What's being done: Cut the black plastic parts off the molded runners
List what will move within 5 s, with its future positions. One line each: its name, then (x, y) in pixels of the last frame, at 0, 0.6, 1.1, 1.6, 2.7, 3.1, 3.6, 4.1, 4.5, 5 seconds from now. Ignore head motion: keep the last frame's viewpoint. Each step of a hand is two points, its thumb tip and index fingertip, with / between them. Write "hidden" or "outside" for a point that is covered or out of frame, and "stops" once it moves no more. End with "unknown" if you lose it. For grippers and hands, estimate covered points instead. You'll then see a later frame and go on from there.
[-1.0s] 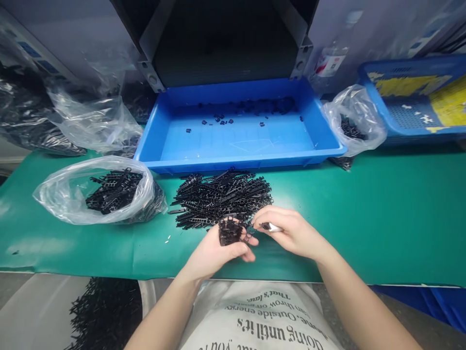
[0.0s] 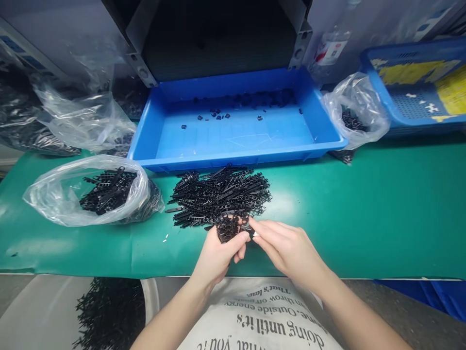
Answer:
white-handled trimming knife: (256, 234) (248, 233) (245, 235) (252, 197) (254, 229) (252, 231) (251, 230) (275, 226) (268, 211) (259, 218)
bunch of black plastic strips: (229, 228) (224, 228) (220, 230) (84, 204) hidden hidden hidden hidden hidden hidden
bunch of black plastic strips: hidden hidden hidden hidden (239, 223) (239, 224) (238, 221) (210, 190) (221, 228) (231, 235)
left hand: (248, 231)/(246, 234) (243, 227)/(236, 240) (240, 228)/(233, 239) (123, 192)/(105, 189) (244, 227)/(241, 223) (244, 227)/(240, 226) (240, 224)/(238, 226) (216, 186)/(215, 187) (229, 225)/(225, 226) (241, 238)/(236, 229)
right hand: (259, 236)/(245, 222) (251, 234)/(239, 221) (248, 234)/(236, 223) (245, 199)/(240, 188) (258, 231)/(242, 216) (256, 232)/(242, 218) (255, 231)/(242, 216) (262, 223)/(255, 209) (249, 206)/(244, 198) (244, 214)/(242, 218)

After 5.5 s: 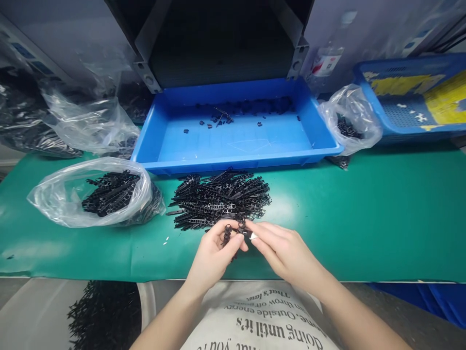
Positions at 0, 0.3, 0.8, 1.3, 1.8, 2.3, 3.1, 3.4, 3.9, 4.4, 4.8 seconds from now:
white-handled trimming knife: (253, 236) (253, 238) (250, 237) (262, 228) (257, 230) (258, 235) (258, 233) (260, 236) (260, 229) (257, 233) (255, 234)
bunch of black plastic strips: (233, 233) (232, 235) (230, 234) (226, 200) (231, 223) (232, 230) (211, 203) (212, 191) (227, 217) (229, 224) (231, 226)
left hand: (242, 231)/(239, 229) (240, 232)/(239, 231) (241, 233)/(238, 234) (227, 199)/(228, 196) (245, 224)/(245, 217) (248, 231)/(247, 225) (219, 202)/(216, 199) (212, 191)/(214, 185) (245, 224)/(240, 220) (248, 228)/(242, 226) (248, 227)/(240, 232)
right hand: (258, 237)/(241, 226) (257, 238)/(241, 227) (252, 238)/(242, 225) (263, 229)/(253, 214) (261, 232)/(249, 216) (261, 236)/(248, 221) (259, 235)/(247, 221) (260, 237)/(248, 222) (261, 232)/(247, 214) (259, 233)/(246, 218) (258, 235)/(247, 221)

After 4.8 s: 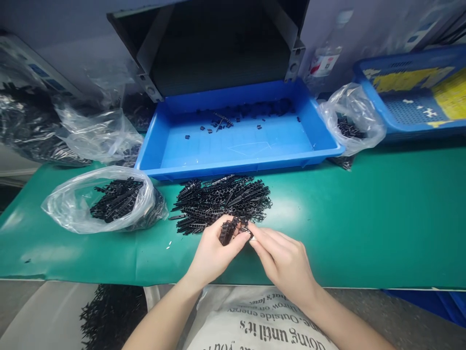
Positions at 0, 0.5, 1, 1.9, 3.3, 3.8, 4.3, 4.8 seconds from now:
white-handled trimming knife: (253, 238) (269, 239) (275, 229) (256, 245) (262, 241) (259, 239) (257, 238) (266, 236)
bunch of black plastic strips: (229, 230) (218, 188) (218, 254) (231, 240) (207, 215) (202, 212) (204, 216) (227, 241)
left hand: (246, 232)/(239, 236) (222, 188)/(218, 184) (240, 253)/(234, 254) (246, 241)/(241, 233) (207, 214)/(211, 209) (210, 210)/(211, 210) (208, 213)/(212, 211) (243, 250)/(240, 242)
right hand: (256, 240)/(246, 225) (263, 238)/(257, 219) (255, 222)/(249, 226) (260, 246)/(247, 231) (253, 239)/(245, 225) (245, 238)/(239, 226) (243, 236)/(238, 226) (249, 234)/(240, 236)

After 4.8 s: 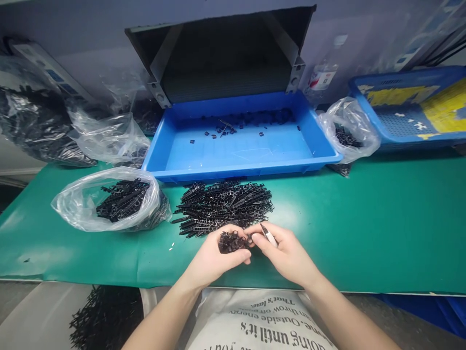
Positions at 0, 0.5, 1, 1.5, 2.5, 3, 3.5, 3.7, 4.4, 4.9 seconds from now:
white-handled trimming knife: (270, 237) (255, 241) (253, 242) (263, 238) (262, 241) (259, 244) (256, 241) (263, 236) (272, 220) (279, 215)
bunch of black plastic strips: (232, 242) (225, 235) (226, 237) (222, 208) (231, 232) (232, 238) (230, 236) (222, 220) (229, 205) (208, 204)
left hand: (248, 251)/(244, 243) (244, 237)/(242, 230) (243, 236)/(239, 233) (228, 209)/(225, 204) (252, 236)/(246, 245) (250, 238)/(247, 235) (246, 234)/(243, 239) (233, 219)/(230, 221) (236, 206)/(236, 203) (227, 204)/(223, 205)
right hand: (253, 234)/(245, 237) (258, 243)/(244, 230) (256, 243)/(242, 229) (258, 238)/(250, 222) (263, 242)/(249, 228) (261, 245)/(250, 230) (260, 243)/(248, 228) (264, 239)/(253, 224) (258, 217)/(252, 208) (262, 207)/(254, 203)

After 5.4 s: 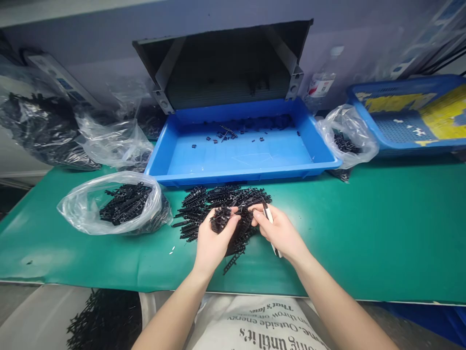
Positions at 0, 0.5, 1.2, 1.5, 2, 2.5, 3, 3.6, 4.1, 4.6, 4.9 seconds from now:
white-handled trimming knife: (270, 220) (268, 227) (259, 237) (257, 238) (263, 234) (280, 239) (281, 243) (270, 250) (260, 259) (257, 259) (262, 251)
bunch of black plastic strips: (221, 219) (231, 227) (232, 232) (233, 232) (216, 227) (122, 199) hidden hidden hidden hidden hidden
bunch of black plastic strips: hidden hidden hidden hidden hidden hidden hidden (250, 257) (247, 250) (246, 250) (241, 234)
left hand: (236, 217)/(234, 212) (250, 230)/(250, 234) (249, 233)/(249, 240) (249, 233)/(243, 248) (225, 223)/(220, 225) (140, 190)/(123, 177) (200, 205)/(202, 205) (252, 260)/(252, 255) (250, 253)/(245, 250) (252, 253)/(246, 250) (242, 235)/(237, 235)
right hand: (254, 211)/(248, 211) (260, 226)/(249, 216) (263, 238)/(250, 226) (262, 238)/(250, 225) (264, 239)/(255, 223) (272, 237)/(265, 226) (271, 240)/(264, 230) (253, 246)/(249, 251) (262, 261)/(247, 248) (260, 260)/(246, 246) (264, 252)/(252, 236)

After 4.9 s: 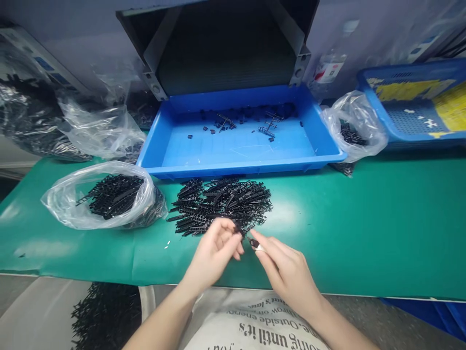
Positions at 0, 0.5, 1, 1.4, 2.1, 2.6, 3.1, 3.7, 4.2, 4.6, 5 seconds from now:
white-handled trimming knife: (259, 248) (279, 242) (272, 248) (261, 246) (257, 247) (276, 244) (267, 240) (262, 243) (260, 248) stops
bunch of black plastic strips: (238, 230) (235, 220) (231, 239) (234, 246) (235, 249) (228, 202) (232, 225) (233, 243) stops
left hand: (239, 232)/(233, 231) (248, 219)/(245, 218) (246, 236)/(248, 236) (248, 243)/(247, 239) (248, 240)/(246, 241) (237, 206)/(232, 205) (245, 221)/(244, 228) (251, 242)/(247, 240) (247, 242)/(247, 247) (247, 241)/(246, 246) (249, 242)/(244, 249)
right hand: (261, 250)/(249, 232) (262, 238)/(256, 226) (258, 245)/(251, 245) (263, 248)/(249, 234) (261, 247)/(248, 232) (268, 242)/(260, 226) (269, 241)/(255, 223) (265, 246)/(251, 229) (264, 251)/(249, 235) stops

